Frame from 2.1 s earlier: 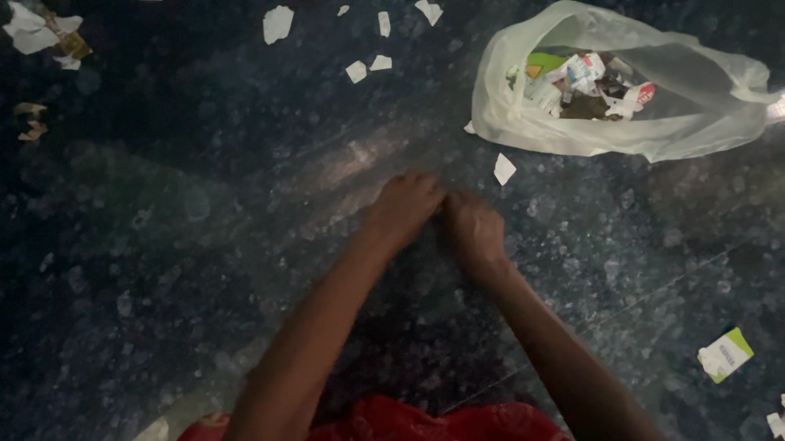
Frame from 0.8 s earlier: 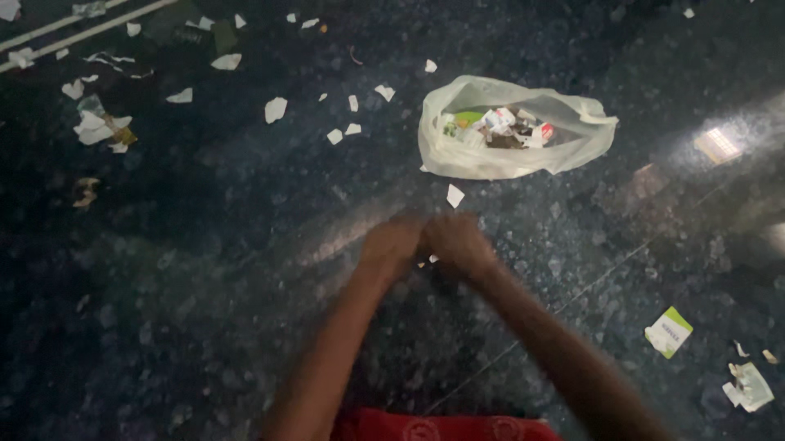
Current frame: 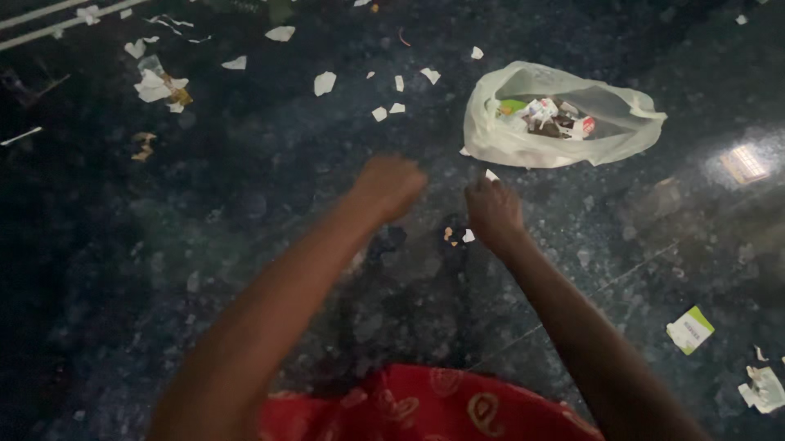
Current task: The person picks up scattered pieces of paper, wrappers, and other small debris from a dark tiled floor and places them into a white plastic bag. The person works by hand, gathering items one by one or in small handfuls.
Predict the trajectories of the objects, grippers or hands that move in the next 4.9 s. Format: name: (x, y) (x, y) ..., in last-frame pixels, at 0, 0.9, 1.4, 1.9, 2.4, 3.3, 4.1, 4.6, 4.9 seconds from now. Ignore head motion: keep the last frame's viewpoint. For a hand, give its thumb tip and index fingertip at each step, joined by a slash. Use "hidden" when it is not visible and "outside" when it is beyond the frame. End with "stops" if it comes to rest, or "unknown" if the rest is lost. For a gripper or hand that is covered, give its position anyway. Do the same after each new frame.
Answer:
diamond-shaped white paper scrap: (492, 175) (492, 175) (458, 188) hidden hidden hidden hidden hidden hidden
left hand: (401, 195)/(410, 191) (450, 208)/(451, 202) (454, 201)/(460, 173) (446, 213)/(448, 206) (513, 156)/(509, 145) (430, 143)/(428, 141) (482, 180)/(482, 154) (520, 105)/(514, 67) (461, 117)/(459, 95)
right hand: (478, 211)/(477, 201) (462, 206)/(465, 203) (450, 206)/(454, 174) (454, 207)/(453, 195) (518, 148)/(514, 148) (477, 176)/(470, 158) (493, 196)/(490, 178) (513, 107)/(513, 79) (453, 126)/(451, 95)

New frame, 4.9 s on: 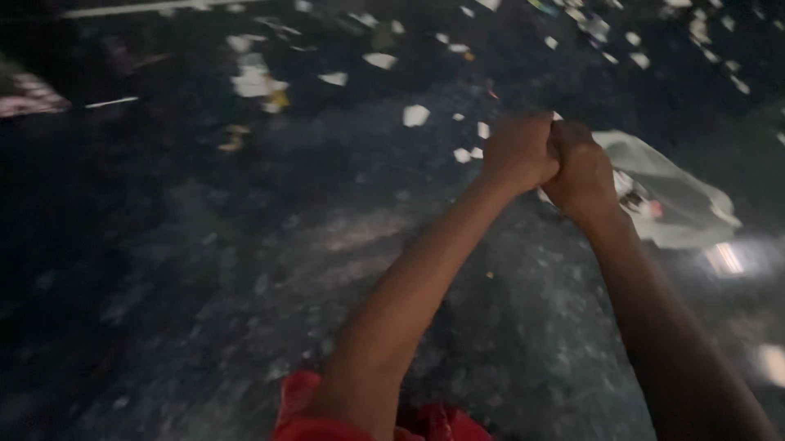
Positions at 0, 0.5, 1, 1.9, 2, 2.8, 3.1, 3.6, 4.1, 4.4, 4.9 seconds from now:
white plastic bag: (656, 194) (656, 194) (656, 194) (656, 194) (656, 194) (524, 63) (483, 42) (569, 54) stops
yellow candy wrapper: (278, 97) (278, 97) (278, 97) (278, 97) (278, 97) (278, 97) (278, 97) (278, 97) (278, 97) (332, 81) (374, 67)
blue and white wrapper: (250, 61) (250, 61) (250, 61) (250, 61) (250, 61) (250, 61) (250, 61) (250, 61) (250, 61) (250, 61) (304, 27)
crumpled white paper pieces: (251, 82) (251, 82) (251, 82) (251, 82) (251, 82) (251, 82) (251, 82) (251, 82) (251, 82) (323, 89) (361, 68)
left hand: (546, 147)/(547, 127) (411, 115)/(408, 107) (368, 105)/(370, 116) (526, 156)/(496, 112) (534, 182)/(513, 124) (518, 19)/outside (453, 37)/(451, 10) (351, 81)/(363, 58) (292, 86)/(293, 68) (313, 112)/(309, 99) (365, 73)/(365, 69)
right hand: (536, 154)/(542, 124) (409, 137)/(409, 103) (372, 136)/(367, 106) (544, 155)/(536, 122) (569, 203)/(558, 139) (637, 11)/outside (541, 53)/(540, 25) (444, 158)/(439, 137) (341, 140)/(341, 119) (327, 139)/(324, 117) (367, 93)/(388, 74)

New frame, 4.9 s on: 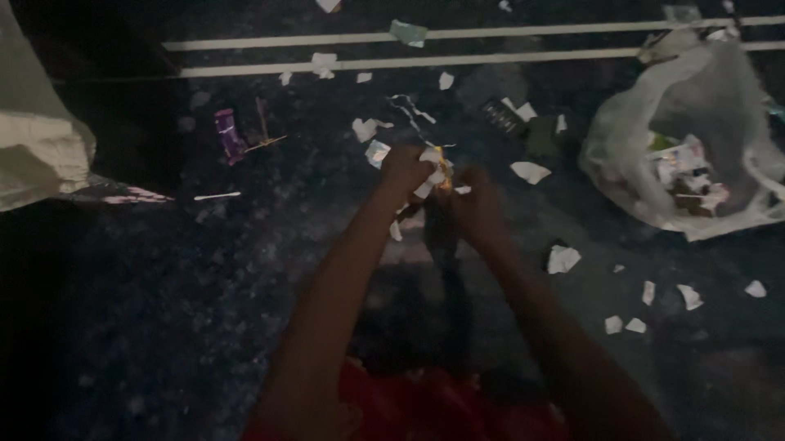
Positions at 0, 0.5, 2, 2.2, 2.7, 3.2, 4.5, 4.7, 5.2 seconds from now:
yellow candy wrapper: (442, 165) hidden (511, 260) stops
blue and white wrapper: (378, 153) (365, 192) stops
purple wrapper: (229, 135) (229, 135) (229, 135) (229, 135) (229, 135) (229, 135) (420, 196) (445, 204) (609, 121)
white cotton swab: (217, 196) (217, 196) (217, 196) (217, 196) (217, 196) (158, 173) (332, 137) stops
crumpled white paper pieces: (429, 174) (543, 231) (599, 170) hidden hidden hidden hidden hidden hidden
left hand: (432, 169)/(431, 162) (512, 193)/(531, 177) (592, 161)/(577, 145) (572, 162)/(562, 153) (311, 184)/(274, 171) (280, 166)/(221, 143) (429, 218)/(423, 207) (466, 206)/(464, 216) (610, 138)/(593, 118)
right hand: (435, 194)/(455, 172) (547, 198)/(550, 190) (570, 169)/(584, 146) (542, 174)/(545, 159) (370, 248)/(372, 215) (322, 270)/(297, 231) (425, 225)/(424, 205) (451, 228)/(446, 210) (579, 169)/(589, 144)

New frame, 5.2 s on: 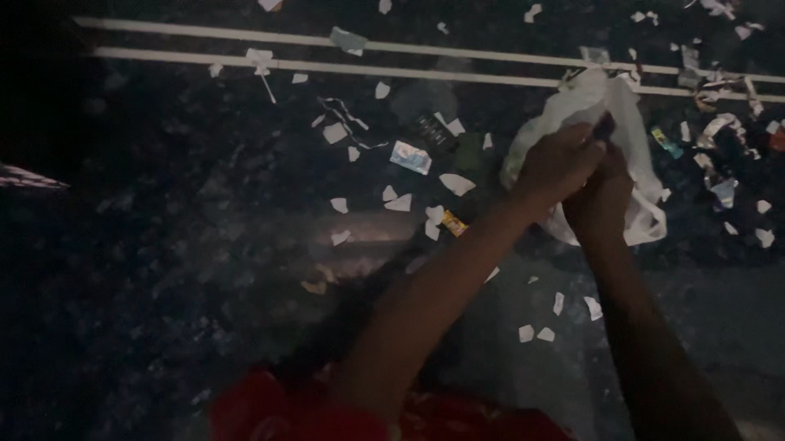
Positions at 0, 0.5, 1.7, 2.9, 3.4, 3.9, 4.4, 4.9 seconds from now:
blue and white wrapper: (411, 157) (411, 157) (411, 157) (411, 157) (411, 157) (411, 157) (411, 157) (448, 143)
left hand: (596, 147)/(586, 127) (459, 183)/(453, 182) (443, 192)/(444, 180) (408, 193)/(415, 180) (442, 194)/(444, 189) (478, 170)/(478, 176) (464, 157)/(462, 151) (446, 188)/(453, 153)
right hand: (562, 170)/(575, 150) (508, 224)/(509, 196) (445, 200)/(442, 189) (440, 218)/(445, 203) (446, 201)/(452, 192) (471, 182)/(472, 173) (576, 162)/(587, 137) (455, 182)/(458, 168)

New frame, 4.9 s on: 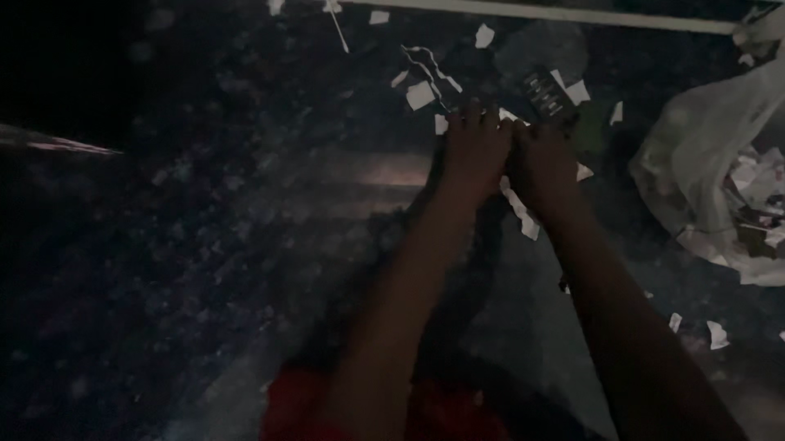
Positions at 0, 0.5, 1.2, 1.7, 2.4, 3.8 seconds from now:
twisted white paper strip: (429, 74) (429, 74) (429, 74) (429, 74) (461, 148) hidden
left hand: (496, 164)/(506, 118) (488, 182)/(495, 160) (615, 196)/(621, 175) (396, 129)/(393, 98) (433, 171)/(427, 174) (502, 215)/(492, 188)
right hand: (507, 155)/(512, 136) (518, 197)/(523, 197) (658, 193)/(671, 177) (455, 202)/(448, 178) (439, 175)/(445, 182) (545, 225)/(550, 203)

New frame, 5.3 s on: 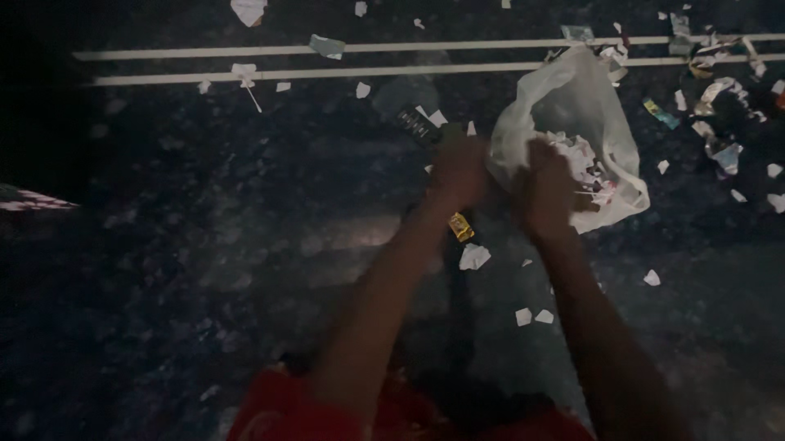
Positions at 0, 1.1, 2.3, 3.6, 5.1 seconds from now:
yellow candy wrapper: (460, 227) (460, 227) (442, 199) hidden hidden
left hand: (481, 162)/(482, 140) (438, 192)/(438, 179) (417, 231)/(418, 228) (465, 220)/(465, 199) (469, 241)/(467, 238)
right hand: (522, 170)/(528, 146) (445, 191)/(444, 185) (437, 228)/(441, 217) (480, 207)/(488, 198) (483, 243)/(490, 247)

